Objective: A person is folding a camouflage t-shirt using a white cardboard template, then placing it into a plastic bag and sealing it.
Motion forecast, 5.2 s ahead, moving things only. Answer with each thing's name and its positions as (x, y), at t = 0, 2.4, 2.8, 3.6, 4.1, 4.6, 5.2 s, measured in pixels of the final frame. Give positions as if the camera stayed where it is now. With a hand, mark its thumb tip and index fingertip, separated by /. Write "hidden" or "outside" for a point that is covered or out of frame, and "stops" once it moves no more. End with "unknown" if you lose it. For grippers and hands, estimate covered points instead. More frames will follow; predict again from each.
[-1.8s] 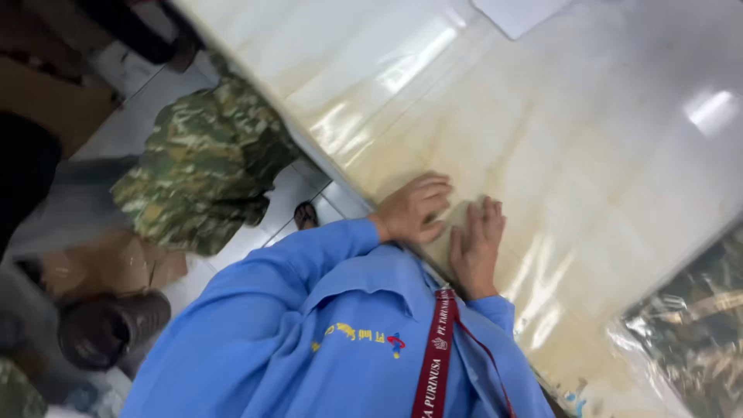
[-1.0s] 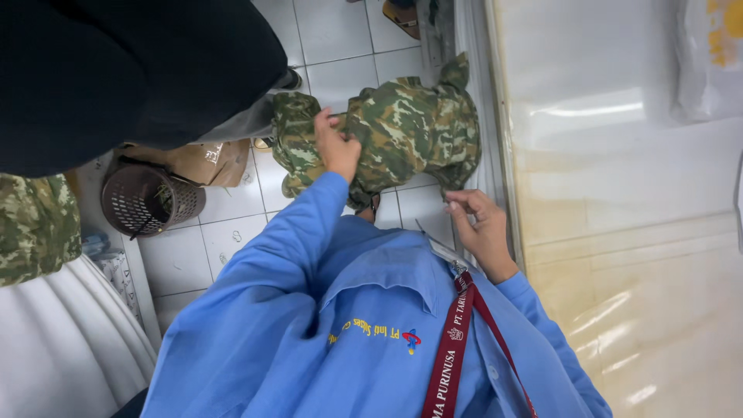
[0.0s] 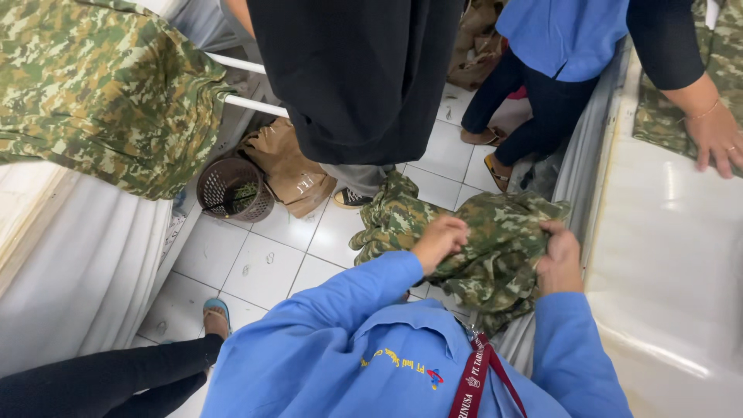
camouflage t-shirt: (493, 250) outside outside outside outside outside outside
left hand: (468, 244)/(467, 234) outside unknown
right hand: (540, 229)/(535, 228) outside outside outside outside outside outside

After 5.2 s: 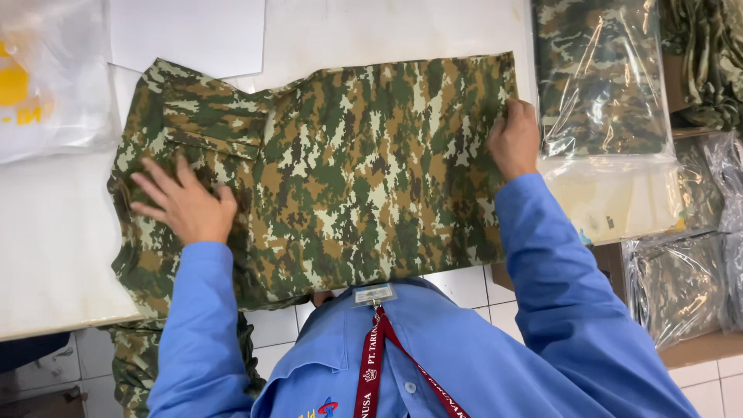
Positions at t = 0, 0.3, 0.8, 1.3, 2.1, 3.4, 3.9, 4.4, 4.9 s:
camouflage t-shirt: (337, 180) (334, 188) (338, 202) (308, 214) (190, 207) (255, 277) stops
white cardboard template: (188, 29) (188, 29) (188, 29) (188, 29) (145, 5) (107, 35) (8, 186) (304, 221) (315, 204)
left hand: (225, 192)/(183, 164) (262, 158)/(236, 124) (231, 76)/(190, 40) (219, 177)/(166, 159) (173, 166)/(132, 138) (180, 132)/(127, 99) (149, 179)/(149, 177) (183, 304)/(181, 295) (145, 329)/(131, 314)
right hand: (501, 125)/(506, 110) (457, 116)/(482, 87) (460, 115)/(484, 85) (419, 116)/(444, 83) (124, 89)/(135, 68) (113, 30)/(82, 19) outside/(5, 259) (388, 203)/(381, 190) (375, 217)/(376, 200)

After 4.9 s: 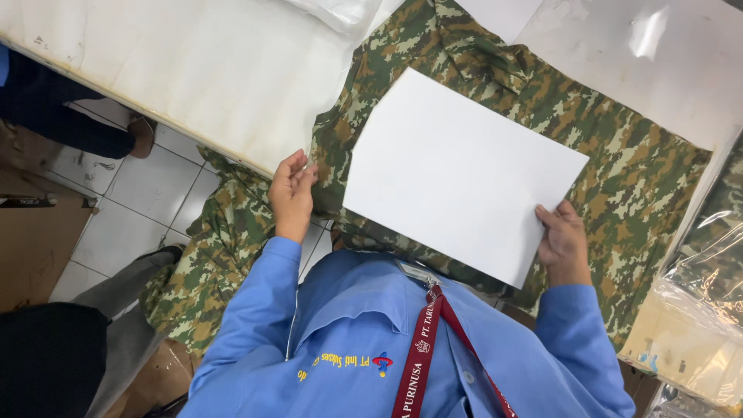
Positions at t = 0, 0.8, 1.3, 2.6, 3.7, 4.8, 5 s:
camouflage t-shirt: (586, 192) (586, 192) (586, 192) (562, 181) (514, 202) (505, 196) (513, 208)
white cardboard template: (461, 176) (426, 138) (424, 134) (382, 161) stops
left hand: (309, 179)/(306, 159) (330, 166)/(321, 142) (421, 121)/(415, 89) (394, 109)/(400, 126) (390, 130)/(383, 135) (422, 190)/(425, 167) (374, 184)/(353, 154)
right hand: (538, 212)/(547, 200) (501, 175)/(511, 165) (533, 144)/(549, 126) (641, 126)/(633, 107) (636, 217)/(686, 211) (479, 221)/(470, 218) (566, 281)/(565, 277)

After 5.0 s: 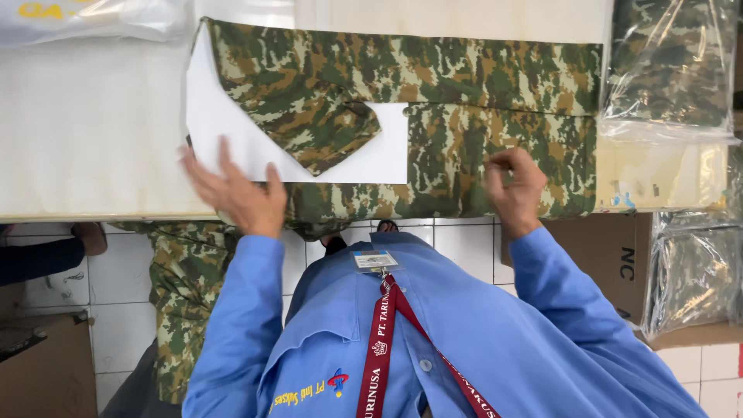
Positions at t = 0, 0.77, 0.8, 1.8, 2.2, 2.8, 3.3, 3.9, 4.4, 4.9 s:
camouflage t-shirt: (418, 128) (421, 151) (419, 151) (390, 107) (373, 108) (381, 104) (378, 105) (384, 98) (388, 93) (398, 97)
white cardboard template: (279, 151) (279, 151) (279, 151) (279, 151) (279, 151) (279, 151) (279, 151) (187, 85) (174, 61) (174, 61)
left hand: (273, 174)/(230, 158) (256, 271)/(248, 287) (251, 260)/(249, 271) (240, 118)/(229, 87) (254, 127)/(234, 67) (246, 124)/(227, 76) (200, 178)/(183, 166) (189, 132)/(167, 114) (231, 106)/(204, 81) (237, 105)/(242, 105)
right hand: (498, 171)/(494, 169) (608, 231)/(597, 215) (613, 222)/(605, 211) (273, 80)/(275, 47) (318, 52)/(309, 43) (272, 94)/(269, 71) (260, 109)/(246, 68) (266, 120)/(239, 90) (254, 110)/(251, 98) (248, 100)/(249, 97)

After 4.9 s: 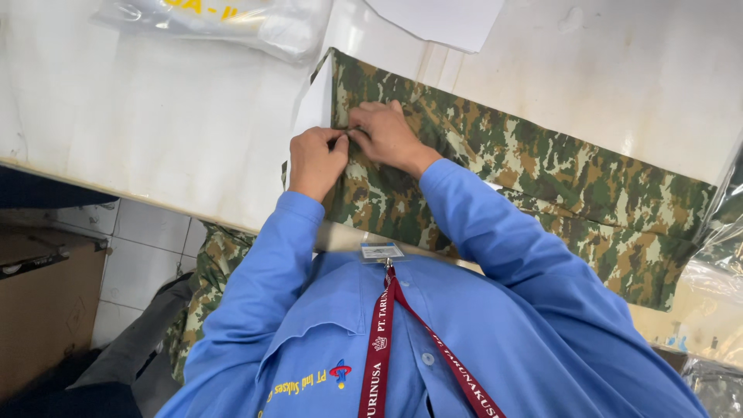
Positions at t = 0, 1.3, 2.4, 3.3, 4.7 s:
camouflage t-shirt: (499, 180) (465, 159) (425, 185) (440, 193) (497, 194)
small clear plastic clip: hidden outside (323, 138) hidden (364, 154)
left hand: (342, 143)/(345, 141) (334, 153)/(317, 138) (333, 156)/(300, 118) (332, 159)/(308, 122) (497, 215)/(508, 199)
right hand: (353, 140)/(354, 137) outside/(570, 1) (326, 136)/(327, 137) (341, 141)/(335, 150) (660, 244)/(683, 249)

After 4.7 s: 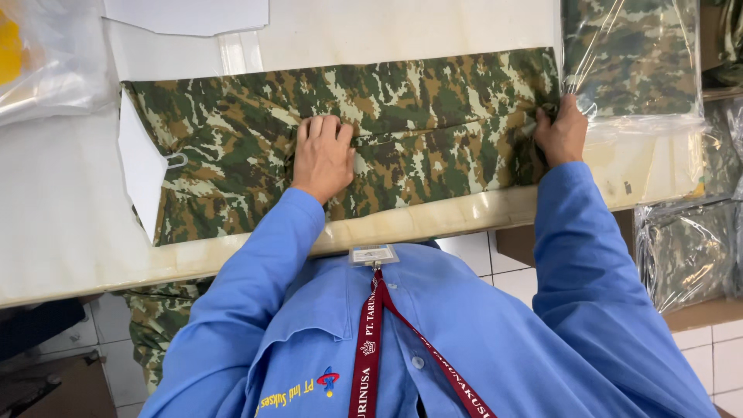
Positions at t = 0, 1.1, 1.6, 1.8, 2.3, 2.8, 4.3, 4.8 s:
camouflage t-shirt: (360, 142) (225, 138) (225, 153) (281, 129) (303, 124) (353, 103) (376, 129) (364, 119)
white cardboard template: (139, 163) (134, 193) hidden hidden hidden (375, 215) (391, 228) (379, 236)
left hand: (353, 160)/(349, 141) (259, 212)/(263, 215) (249, 203)/(253, 197) (285, 206)/(280, 197) (293, 224)/(289, 224) (363, 232)/(366, 222) (367, 206)/(354, 168) (263, 245)/(265, 234)
right hand: (538, 118)/(558, 113) (124, 184)/(90, 131) (282, 110)/(282, 76) (319, 142)/(326, 103) (333, 166)/(332, 122) (419, 76)/(417, 29) (392, 155)/(416, 113) (329, 171)/(337, 136)

